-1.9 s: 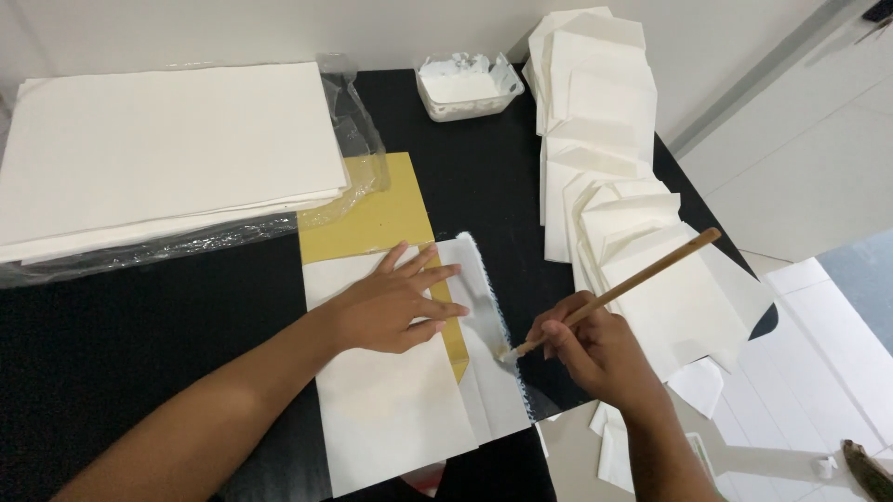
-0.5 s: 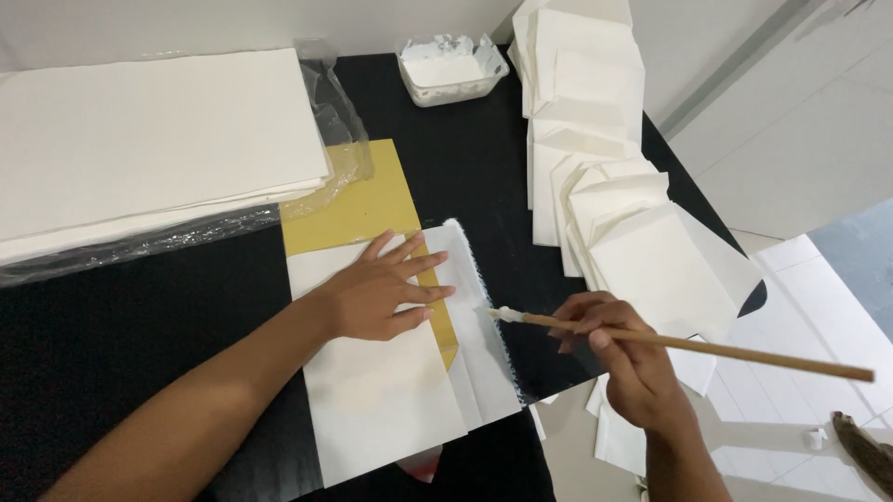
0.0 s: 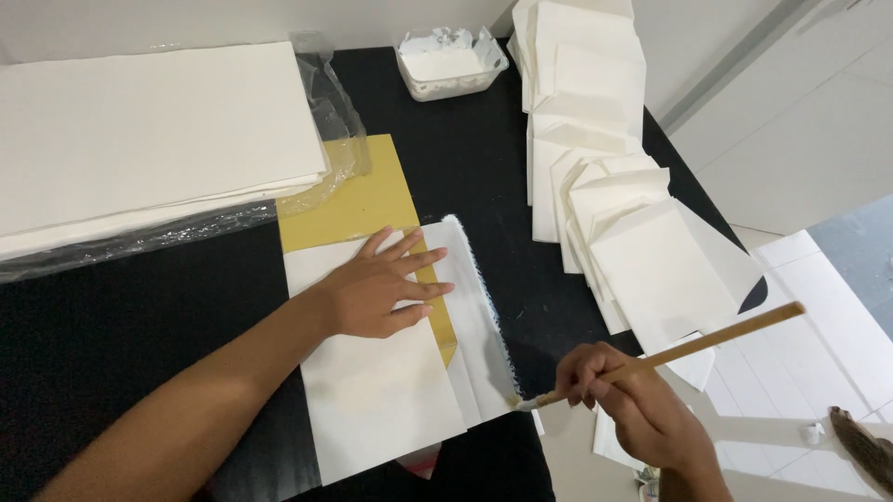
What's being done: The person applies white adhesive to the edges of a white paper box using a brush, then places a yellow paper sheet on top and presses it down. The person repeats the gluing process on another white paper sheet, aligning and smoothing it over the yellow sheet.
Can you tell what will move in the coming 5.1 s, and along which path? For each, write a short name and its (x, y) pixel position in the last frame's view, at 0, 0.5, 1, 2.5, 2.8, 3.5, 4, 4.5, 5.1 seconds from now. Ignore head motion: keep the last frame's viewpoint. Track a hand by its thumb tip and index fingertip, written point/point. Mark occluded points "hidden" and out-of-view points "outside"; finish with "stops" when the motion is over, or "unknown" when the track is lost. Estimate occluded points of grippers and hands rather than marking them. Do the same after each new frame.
long wooden glue brush: (661, 357) (657, 378) (681, 389) (664, 266) (590, 233) (587, 253) (605, 304) (686, 319) (607, 310)
left hand: (429, 311)/(453, 293) (430, 311)/(454, 293) (429, 310)/(453, 294) (431, 312)/(447, 292) (431, 312)/(449, 292) (431, 313)/(441, 270) (432, 311)/(441, 266) stops
right hand: (594, 380)/(582, 398) (567, 369)/(558, 367) (584, 370)/(573, 365) (554, 281)/(566, 254) (503, 230)/(507, 224) (499, 268)/(502, 265) (531, 352)/(527, 354) (555, 327)/(543, 324) (544, 374)/(534, 383)

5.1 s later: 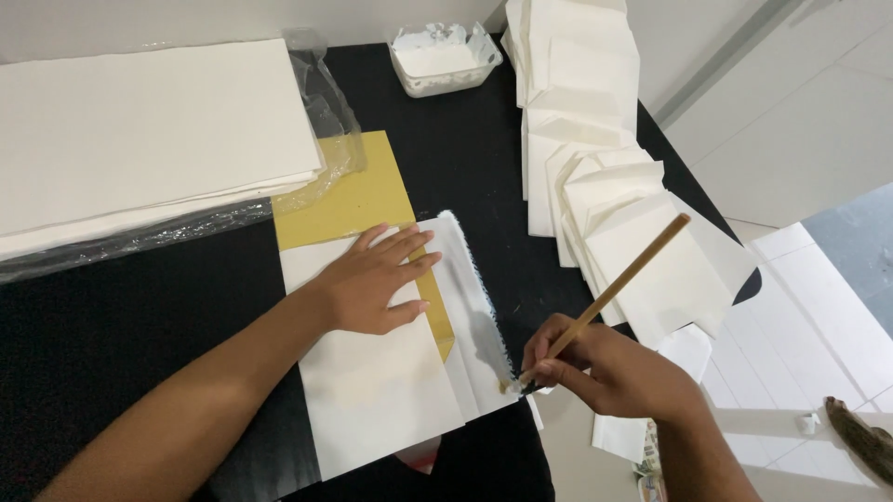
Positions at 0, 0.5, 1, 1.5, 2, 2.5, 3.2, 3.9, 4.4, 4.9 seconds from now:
long wooden glue brush: (600, 303) (685, 317) (622, 329) (639, 318) (634, 317) (643, 349) (640, 283) (572, 205) (543, 162) (548, 207)
right hand: (538, 367)/(528, 376) (540, 330)/(551, 323) (536, 376)/(531, 382) (528, 337)/(533, 333) (553, 380)/(552, 381) (528, 331)/(523, 334) (542, 351)/(544, 348) (474, 258)/(488, 254) (457, 198)/(465, 197) (474, 209)/(474, 216)

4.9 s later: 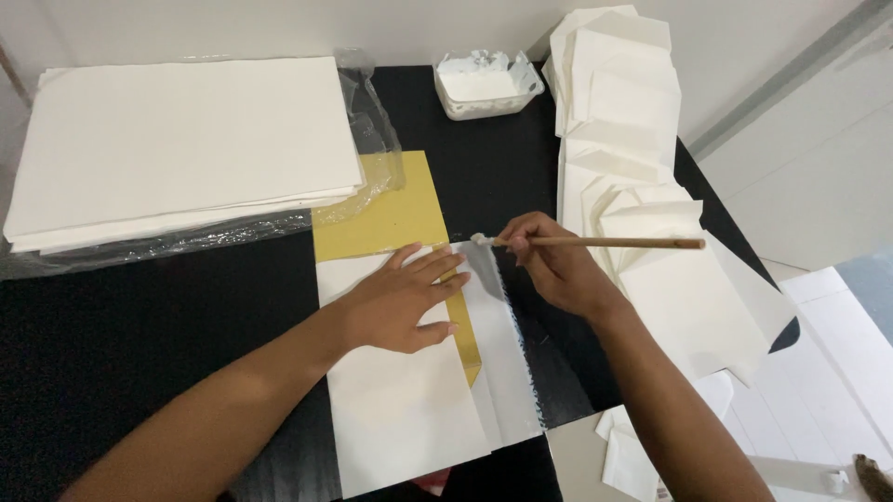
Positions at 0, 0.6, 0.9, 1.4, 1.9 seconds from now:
long wooden glue brush: (589, 241) (597, 270) (583, 310) (682, 319) (642, 363)
right hand: (514, 237)/(512, 244) (536, 315)/(532, 335) (543, 361)/(543, 385) (575, 351)/(563, 370) (567, 402)/(551, 434)

